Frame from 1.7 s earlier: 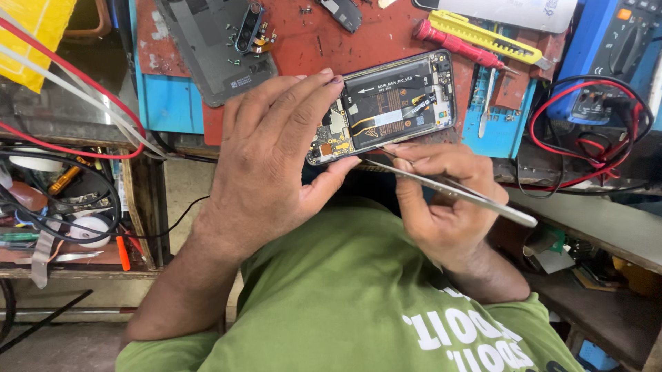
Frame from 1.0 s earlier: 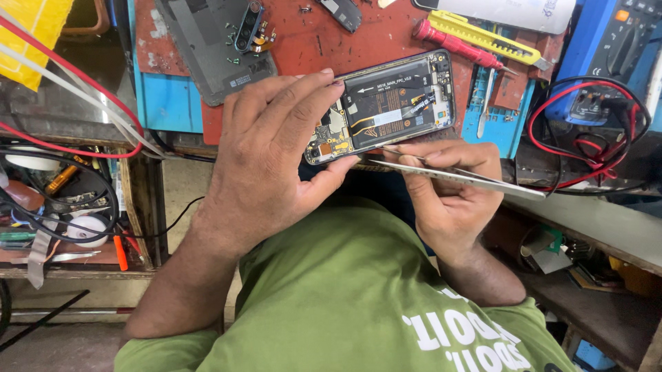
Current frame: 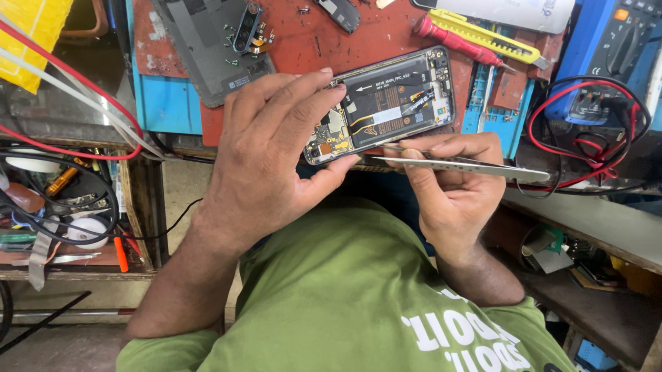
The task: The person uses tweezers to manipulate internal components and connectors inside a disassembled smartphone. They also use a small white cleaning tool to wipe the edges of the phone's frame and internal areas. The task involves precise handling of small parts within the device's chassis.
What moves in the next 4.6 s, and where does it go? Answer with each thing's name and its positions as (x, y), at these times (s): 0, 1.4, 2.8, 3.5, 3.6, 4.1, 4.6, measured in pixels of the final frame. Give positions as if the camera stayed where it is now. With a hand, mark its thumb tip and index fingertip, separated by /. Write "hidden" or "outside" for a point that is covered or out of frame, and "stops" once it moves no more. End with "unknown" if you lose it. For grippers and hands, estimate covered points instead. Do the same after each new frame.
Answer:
opened blue smartphone: (376, 105) (370, 100) (361, 104) stops
long metal tweezers: (460, 166) (488, 151) (447, 140) (441, 164) (437, 167) (436, 169) (440, 155)
left hand: (345, 163)/(337, 90) (365, 155)/(361, 145) (332, 166)/(328, 133) (333, 164)/(326, 137) (333, 164)/(326, 136) (332, 165)/(325, 138) (335, 163)/(328, 151)
right hand: (412, 156)/(441, 151) (436, 144)/(464, 138) (393, 149)/(434, 125) (387, 159)/(418, 145) (383, 160)/(414, 148) (381, 163)/(416, 149) (385, 156)/(414, 142)

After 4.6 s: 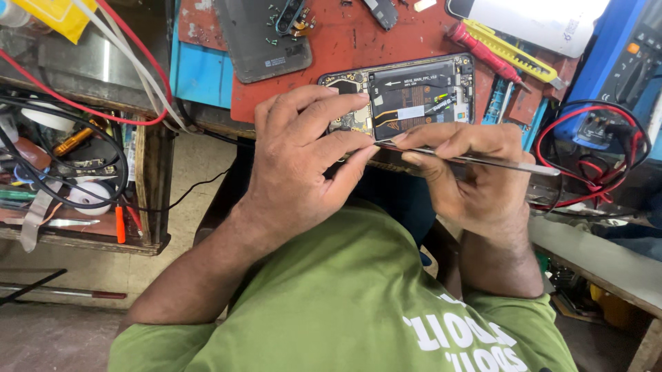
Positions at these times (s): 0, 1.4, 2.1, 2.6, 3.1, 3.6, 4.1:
opened blue smartphone: (396, 102) (409, 104) (400, 122) (410, 137) (395, 124) (378, 104) (375, 94)
long metal tweezers: (471, 158) (559, 148) (439, 177) (445, 194) (552, 144) (627, 181) (492, 178)
left hand: (368, 156)/(363, 143) (373, 124)/(378, 65) (372, 178)/(370, 64) (396, 237)/(366, 85) (402, 152)/(397, 83) (402, 129)/(393, 76) (399, 114)/(403, 62)
right hand: (414, 155)/(448, 143) (513, 145)/(555, 130) (413, 168)/(389, 165) (408, 175)/(397, 193) (513, 147)/(482, 147) (617, 178)/(570, 145) (442, 133)/(468, 129)

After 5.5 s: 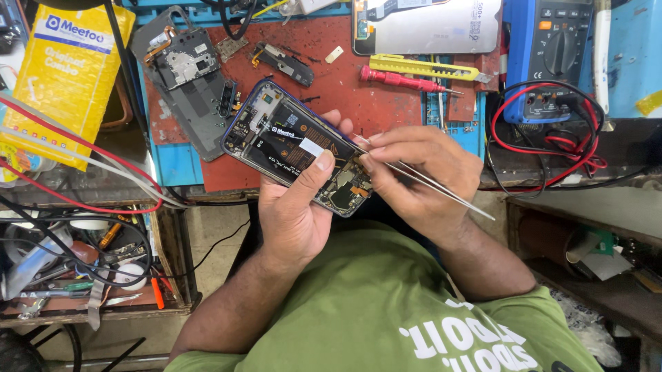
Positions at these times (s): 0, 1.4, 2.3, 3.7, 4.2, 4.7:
long metal tweezers: (426, 179) (452, 177) (441, 208) (400, 200) (427, 175) (405, 194)
left hand: (326, 159)/(312, 116) (318, 170)/(307, 127) (354, 175)/(314, 134) (338, 157)/(318, 122) stops
right hand: (367, 161)/(380, 149) (389, 170)/(414, 155) (377, 186)/(397, 181) (358, 166)/(372, 162) (369, 153)/(384, 148) (357, 164)/(373, 160)

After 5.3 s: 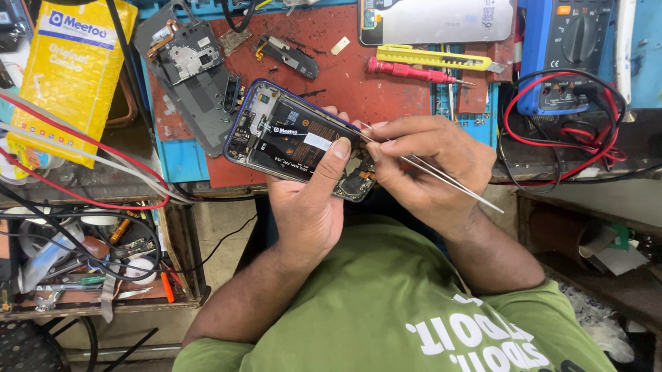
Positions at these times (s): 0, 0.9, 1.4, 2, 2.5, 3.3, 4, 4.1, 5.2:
opened blue smartphone: (300, 141) (300, 141) (311, 147) (310, 150) (312, 149) (312, 148) (295, 156) (301, 155) (302, 171)
long metal tweezers: (432, 169) (418, 187) (451, 141) (446, 147) (446, 145) (460, 132) (466, 130) (480, 132) (454, 216)
tiny blue phone button: hidden hidden hidden hidden hidden (367, 137) (384, 114) (384, 113) (381, 108)
left hand: (343, 149)/(323, 112) (342, 149)/(322, 112) (342, 160)/(318, 119) (339, 164)/(321, 123) (339, 162)/(322, 123) (343, 160)/(327, 123) (317, 165)/(304, 142) (317, 168)/(297, 138) (303, 188)/(297, 90)
right hand: (370, 147)/(391, 141) (365, 157)/(382, 155) (407, 142)/(431, 129) (398, 149)/(424, 141) (399, 147)/(429, 140) (412, 134)/(440, 127) (410, 118)/(428, 115) (419, 119)/(439, 116) (387, 212)/(408, 202)

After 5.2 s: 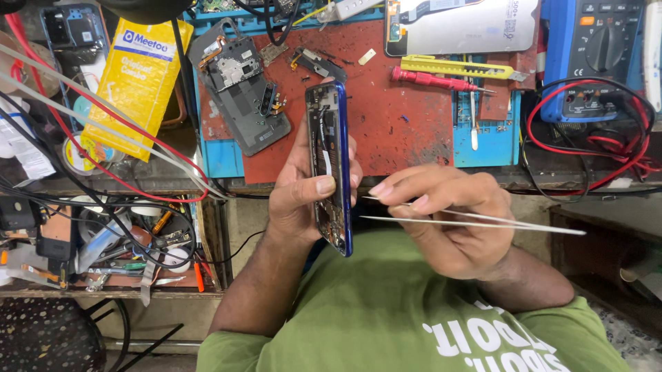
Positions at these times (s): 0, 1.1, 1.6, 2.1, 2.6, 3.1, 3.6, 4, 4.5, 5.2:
opened blue smartphone: (329, 168) (342, 147) (341, 138) (346, 135) (341, 135) (345, 142) (343, 138) (349, 161) (361, 177) (370, 170)
long metal tweezers: (473, 219) (447, 98) stops
small white cleaning brush: hidden hidden hidden (407, 149) (391, 142) (399, 158) (392, 148) (457, 191) (398, 238) (387, 182)
left hand: (329, 182)/(328, 98) (356, 161)/(298, 102) (352, 153)/(301, 92) (360, 151)/(302, 96) (357, 153)/(301, 108) (358, 158)/(303, 110) (356, 156)/(300, 111) (359, 170)/(326, 107) (362, 178)/(361, 112) (363, 180)/(375, 112)
right hand: (405, 207)/(425, 196) (573, 63)/(558, 48) unknown

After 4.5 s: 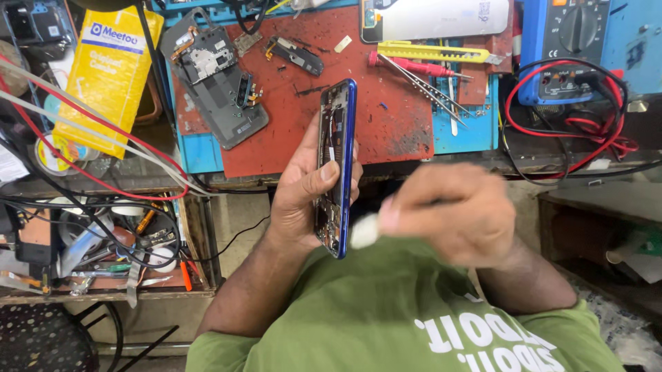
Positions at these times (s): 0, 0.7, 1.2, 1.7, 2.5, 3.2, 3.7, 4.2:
small white cleaning brush: (372, 228) (359, 172) (398, 160) (384, 181) (364, 195) (338, 250) (327, 259) (331, 238)
left hand: (334, 169)/(335, 104) (334, 171)/(349, 103) (324, 180)/(353, 104) (322, 182)/(352, 107) stops
right hand: (392, 208)/(376, 209) (391, 192)/(377, 194) (407, 170)/(406, 166) (399, 187)/(402, 178) (381, 202)/(377, 196) (367, 250)/(346, 252) (360, 248)/(345, 248) (364, 221)/(358, 228)

